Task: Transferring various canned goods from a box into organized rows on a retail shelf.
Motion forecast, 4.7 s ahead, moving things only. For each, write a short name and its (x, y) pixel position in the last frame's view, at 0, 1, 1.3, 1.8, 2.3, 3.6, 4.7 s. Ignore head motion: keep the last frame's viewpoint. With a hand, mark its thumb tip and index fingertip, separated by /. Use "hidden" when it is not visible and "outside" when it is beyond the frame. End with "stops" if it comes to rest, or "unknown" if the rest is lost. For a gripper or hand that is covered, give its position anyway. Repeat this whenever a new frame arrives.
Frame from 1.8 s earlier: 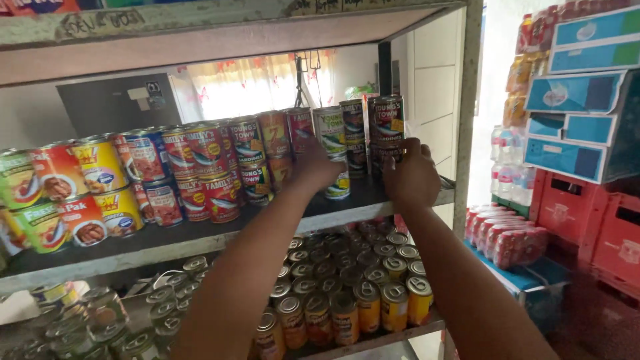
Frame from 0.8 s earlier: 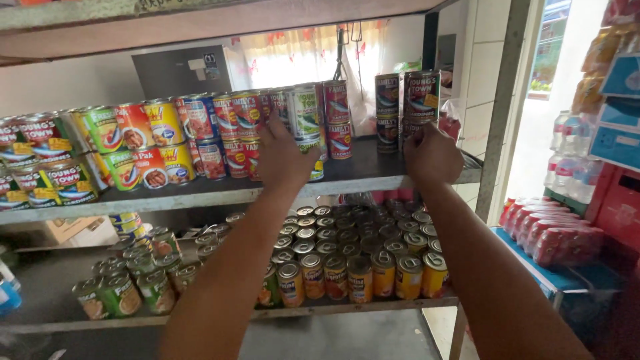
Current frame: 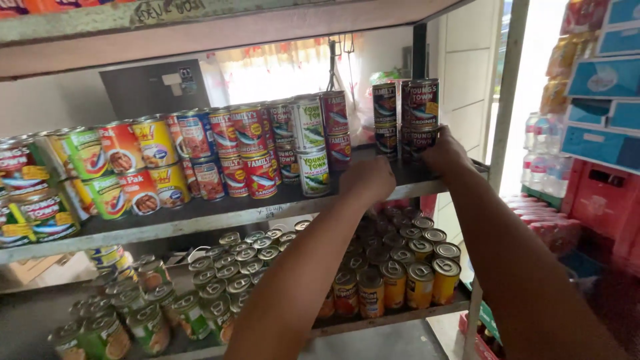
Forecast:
red Young's Town sardine can: (420, 104) (399, 111) (388, 111) (380, 115) (418, 112) (386, 153) hidden
green Young's Town sardine can: (419, 144) (399, 162) (392, 162) (384, 166) (407, 165) hidden (334, 160)
left hand: (387, 175)/(384, 175) (410, 149)/(390, 132) (405, 150)/(397, 144) (394, 154)/(388, 138) (416, 163)/(402, 130) (382, 151)/(359, 134) (386, 146)/(372, 134)
right hand: (419, 155)/(438, 128) (408, 157)/(408, 149) (407, 165)/(402, 159) (408, 133)/(409, 132) (407, 134)/(410, 131) (399, 177)/(403, 172) (408, 163)/(412, 157)

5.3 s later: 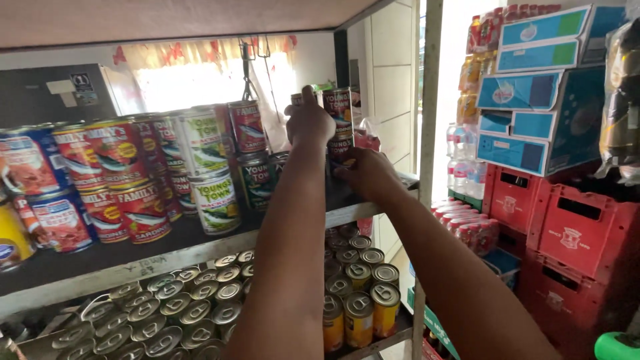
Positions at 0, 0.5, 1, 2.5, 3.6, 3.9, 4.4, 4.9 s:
black Family's sardine can: (302, 103) (340, 125) (348, 159) hidden outside outside outside outside
black Family's sardine can: (310, 150) (310, 150) (319, 156) outside outside outside hidden hidden
left hand: (323, 117)/(304, 88) (352, 102)/(326, 73) (317, 140)/(305, 119) outside outside outside outside outside
right hand: (337, 173)/(340, 161) (334, 150)/(367, 109) (335, 166)/(366, 137) unknown

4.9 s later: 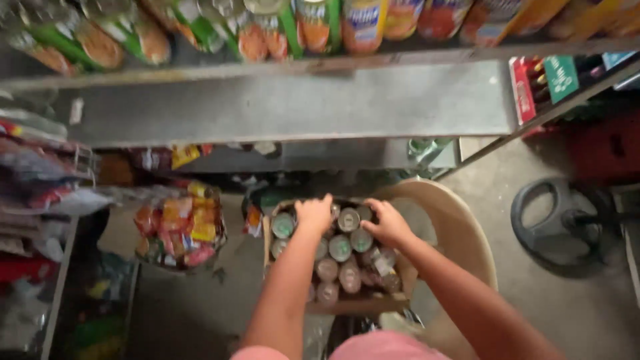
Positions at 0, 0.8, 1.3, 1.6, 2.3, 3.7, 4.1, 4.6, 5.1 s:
green Young's Town sardine can: (328, 213) (337, 202) outside hidden hidden hidden hidden hidden hidden
left hand: (330, 211)/(327, 196) (341, 210)/(325, 191) (553, 205)/(554, 148) unknown
right hand: (362, 220)/(366, 198) (377, 224)/(378, 191) (459, 203)/(479, 131) outside unknown

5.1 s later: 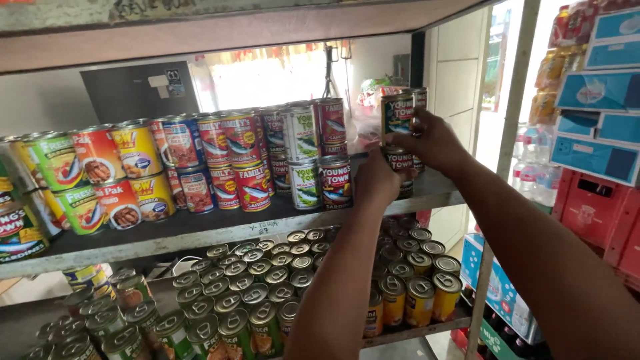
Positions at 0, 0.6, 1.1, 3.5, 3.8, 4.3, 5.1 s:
green Young's Town sardine can: (400, 171) (389, 158) (387, 157) (393, 146) (397, 143) (389, 145) hidden
green Young's Town sardine can: (398, 118) (386, 117) (383, 118) (390, 114) (395, 113) (387, 121) hidden
stack of two dark red Young's Town cans: (419, 120) (414, 125) (413, 130) hidden (433, 118) (430, 124) hidden
left hand: (416, 174)/(382, 151) (403, 166)/(367, 148) (391, 161)/(365, 145) (405, 148)/(396, 144) (417, 148)/(409, 144) (408, 149)/(402, 145) (457, 285)/(447, 229)
right hand: (392, 139)/(400, 116) (406, 166)/(407, 147) (415, 167)/(397, 156) unknown

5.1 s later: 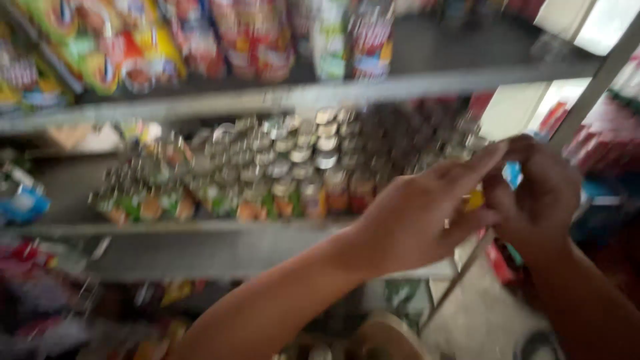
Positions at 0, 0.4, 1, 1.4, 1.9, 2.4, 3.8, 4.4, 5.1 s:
green can with barcode label: hidden outside (334, 352) (343, 349) (349, 349) (340, 354) (336, 326) (336, 326) hidden
green Young's Town sardine can: hidden hidden hidden hidden hidden hidden (361, 356) (364, 347) (342, 317)
left hand: (483, 211)/(491, 138) (313, 314)/(316, 304) outside/(301, 349) (298, 354)/(296, 337) (307, 355)/(304, 331) (307, 329)/(315, 301) outside/(295, 334) outside/(303, 334) (342, 353)/(329, 316)
right hand: (497, 174)/(497, 157) (375, 314)/(367, 306) outside/(340, 336) outside/(353, 348) (351, 359)/(352, 356) outside outside/(354, 338) outside/(358, 331) (343, 333)/(345, 295)

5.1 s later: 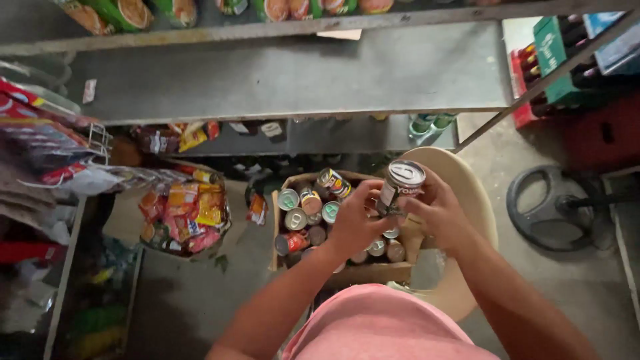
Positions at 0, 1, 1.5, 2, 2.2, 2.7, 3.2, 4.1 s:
green Young's Town sardine can: (402, 187) outside outside outside hidden outside outside outside
left hand: (402, 218)/(388, 186) outside outside outside outside outside outside outside
right hand: (402, 201)/(403, 167) outside outside outside unknown

